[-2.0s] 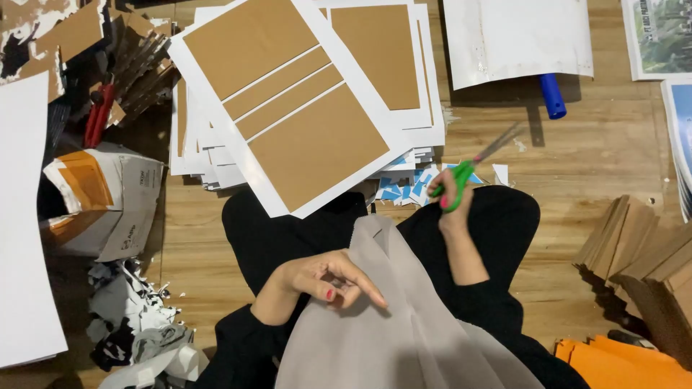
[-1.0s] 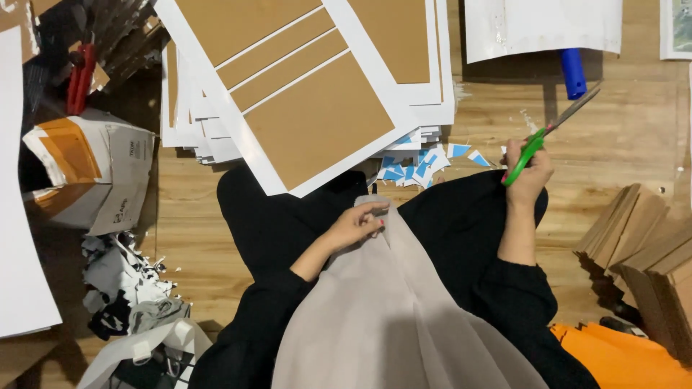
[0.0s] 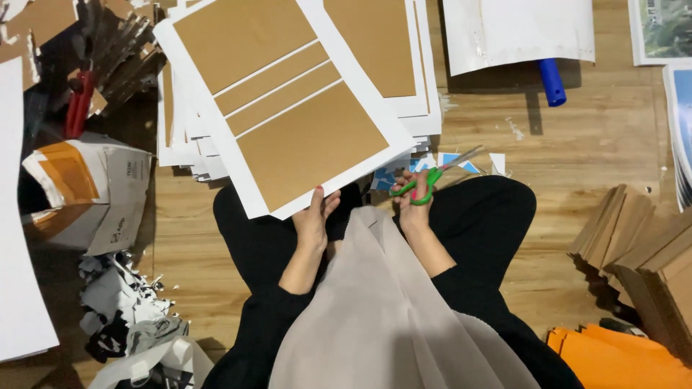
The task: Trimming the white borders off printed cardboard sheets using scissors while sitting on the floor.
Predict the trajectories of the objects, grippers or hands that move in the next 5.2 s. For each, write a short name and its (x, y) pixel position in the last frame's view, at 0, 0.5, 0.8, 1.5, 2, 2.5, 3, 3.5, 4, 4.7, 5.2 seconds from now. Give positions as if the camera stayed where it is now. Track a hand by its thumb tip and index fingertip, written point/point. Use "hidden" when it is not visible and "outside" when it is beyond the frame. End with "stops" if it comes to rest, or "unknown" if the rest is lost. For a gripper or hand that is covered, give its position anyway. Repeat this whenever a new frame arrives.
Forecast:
green-handled scissors: (437, 173) (423, 166) (418, 163) (411, 147) (392, 192) (382, 188) (381, 187) (381, 188) (381, 187) (383, 184) (383, 182)
left hand: (320, 188)/(312, 185) (297, 207)/(297, 203) (323, 190)/(319, 187) (349, 183)/(359, 191) (364, 147)/(361, 151) (366, 149)/(360, 152) (365, 155)/(360, 158) (366, 155)/(363, 160) stops
right hand: (429, 167)/(408, 172) (395, 173)/(399, 176) (390, 177)/(396, 179) (386, 165)/(393, 173) (377, 205)/(373, 222) (368, 203)/(374, 221) (368, 199)/(375, 219) (367, 200)/(376, 221) (368, 199)/(376, 221) (368, 196)/(375, 217) (370, 192)/(376, 214)

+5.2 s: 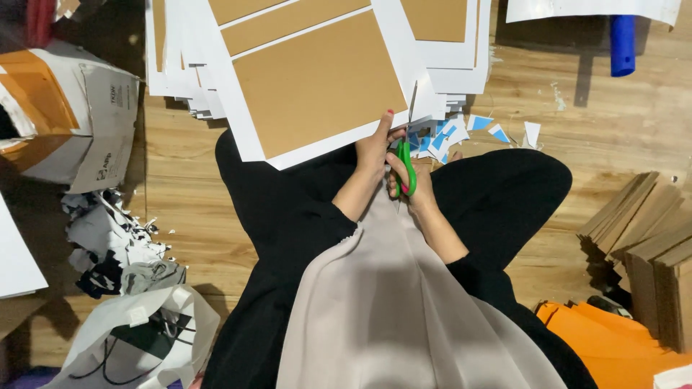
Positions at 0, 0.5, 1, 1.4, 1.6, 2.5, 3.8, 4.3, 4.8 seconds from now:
white-bordered sheet with brown cardboard panels: (291, 6) (289, 8) (300, 8) (294, 7) (291, 5) (288, 28) (277, 31) (277, 49) (275, 51)
left hand: (391, 108)/(384, 112) (389, 108)/(385, 113) (281, 157)/(299, 141) (223, 97)/(224, 103) (250, 93)/(239, 96) (272, 123)/(257, 113) (260, 134)/(248, 129) (271, 154)/(257, 148) (271, 159)/(257, 152)
right hand: (389, 151)/(393, 176) (390, 153)/(394, 179) (400, 142)/(400, 171) (395, 145)/(399, 173) (394, 143)/(399, 172) (407, 143)/(399, 171) (403, 139)/(399, 167) stops

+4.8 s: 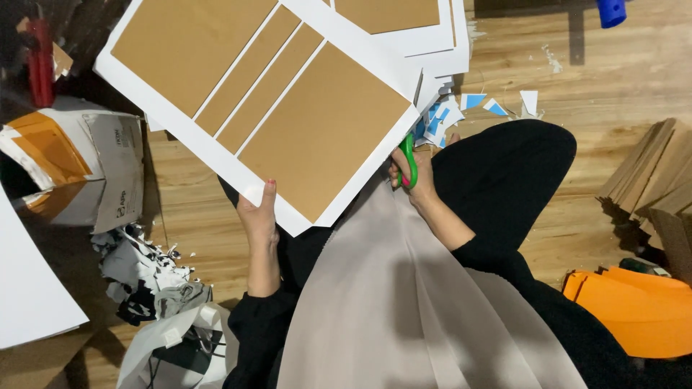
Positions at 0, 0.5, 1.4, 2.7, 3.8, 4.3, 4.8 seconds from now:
green-handled scissors: (409, 135) (407, 142) (470, 114) (470, 118) (464, 108) (418, 154) (424, 174)
white-bordered sheet with brown cardboard panels: (258, 80) (259, 85) (278, 64) (291, 89) (278, 80) (264, 79) (260, 82)
left hand: (272, 183)/(259, 178) (272, 188)/(259, 183) (144, 115)/(122, 78) (316, 178)/(324, 165) (404, 130)/(402, 132) (394, 104)/(394, 100) (389, 108)/(388, 101)
right hand: (393, 144)/(396, 167) (392, 154)/(394, 173) (453, 115)/(440, 134) (439, 122)/(438, 129) (425, 119)/(430, 127) (402, 167)/(395, 187) (410, 190)/(408, 212)

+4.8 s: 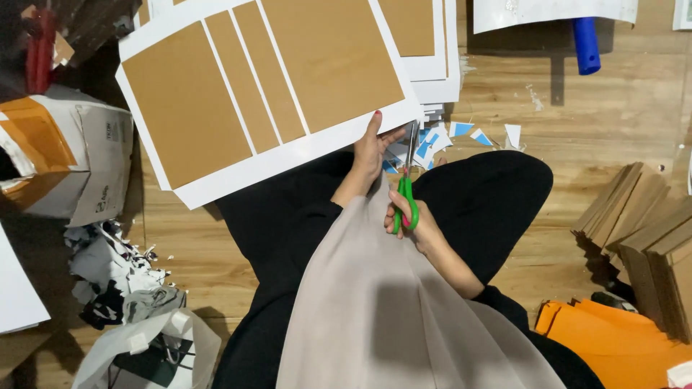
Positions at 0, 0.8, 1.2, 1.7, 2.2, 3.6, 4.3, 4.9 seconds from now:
green-handled scissors: (407, 177) (406, 154) (406, 154) (407, 156) (407, 156) (408, 152) stops
left hand: (377, 113)/(377, 109) (380, 112)/(378, 113) (379, 113)/(379, 116) (380, 116)/(375, 115) (379, 118)/(375, 115) (379, 121)/(379, 126) (379, 123)/(384, 132) (379, 126)/(387, 135)
right hand: (393, 191)/(389, 213) (388, 169)/(394, 192) (389, 170)/(394, 193) (391, 170)/(395, 194) (392, 169)/(397, 194) (393, 163)/(398, 191) (392, 158)/(396, 187) (394, 157)/(400, 187)

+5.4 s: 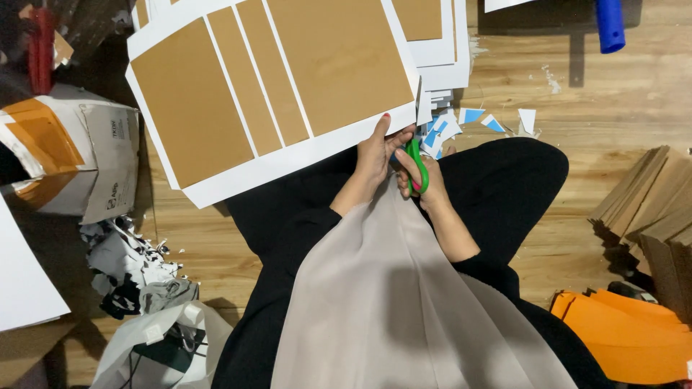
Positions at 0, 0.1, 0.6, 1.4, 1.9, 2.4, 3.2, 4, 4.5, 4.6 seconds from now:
green-handled scissors: (414, 138) (414, 138) (412, 140) (410, 133) (414, 130) (417, 130) (453, 123) (424, 115) (394, 147) (395, 148)
white-bordered sheet with brown cardboard panels: (259, 77) (259, 76) (258, 76) (268, 73) (269, 80) (276, 90) (278, 59) (265, 43) (267, 43) (266, 50)
left hand: (384, 112)/(394, 121) (384, 112)/(394, 121) (383, 114)/(394, 122) (322, 137)/(316, 135) (323, 140)/(327, 145) (333, 149)/(337, 153) (227, 133)/(220, 129) (363, 114)/(368, 120) (360, 115)/(366, 112) (362, 116)/(368, 110)
right hand: (399, 147)/(406, 177) (398, 147)/(405, 178) (394, 150)/(400, 179) (394, 140)/(393, 168) (394, 141)/(395, 163) (397, 141)/(396, 159) (420, 130)/(417, 135) (396, 130)/(395, 143) (380, 166)/(382, 186) (381, 165)/(384, 185)

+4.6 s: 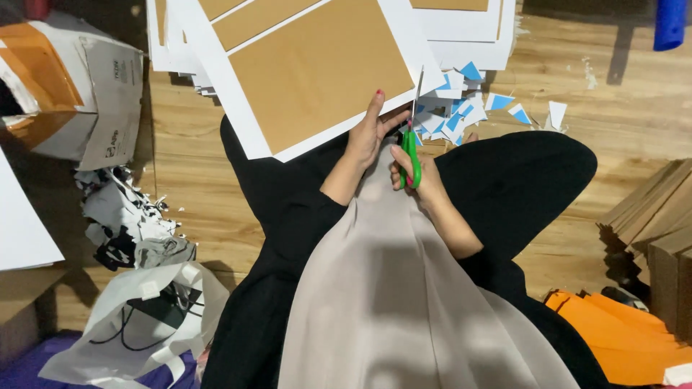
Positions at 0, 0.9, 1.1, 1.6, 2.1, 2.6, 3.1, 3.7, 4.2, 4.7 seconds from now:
green-handled scissors: (411, 130) (410, 129) (410, 129) (410, 130) (412, 126) (413, 126) (412, 123) (419, 118) stops
left hand: (380, 91)/(386, 85) (378, 94)/(386, 89) (377, 93)/(386, 89) (378, 95)/(382, 88) (380, 100)/(388, 94) (379, 97)/(388, 94) (382, 98)/(388, 93) (245, 158)/(269, 134) (262, 103)/(248, 101) (262, 121)/(251, 115)
right hand: (395, 147)/(394, 169) (393, 145)/(398, 170) (394, 145)/(399, 171) (394, 145)/(401, 172) (394, 140)/(401, 168) (395, 137)/(402, 167) (394, 136)/(401, 166) (405, 126)/(405, 159) (406, 128)/(408, 159) (404, 132)/(405, 161)

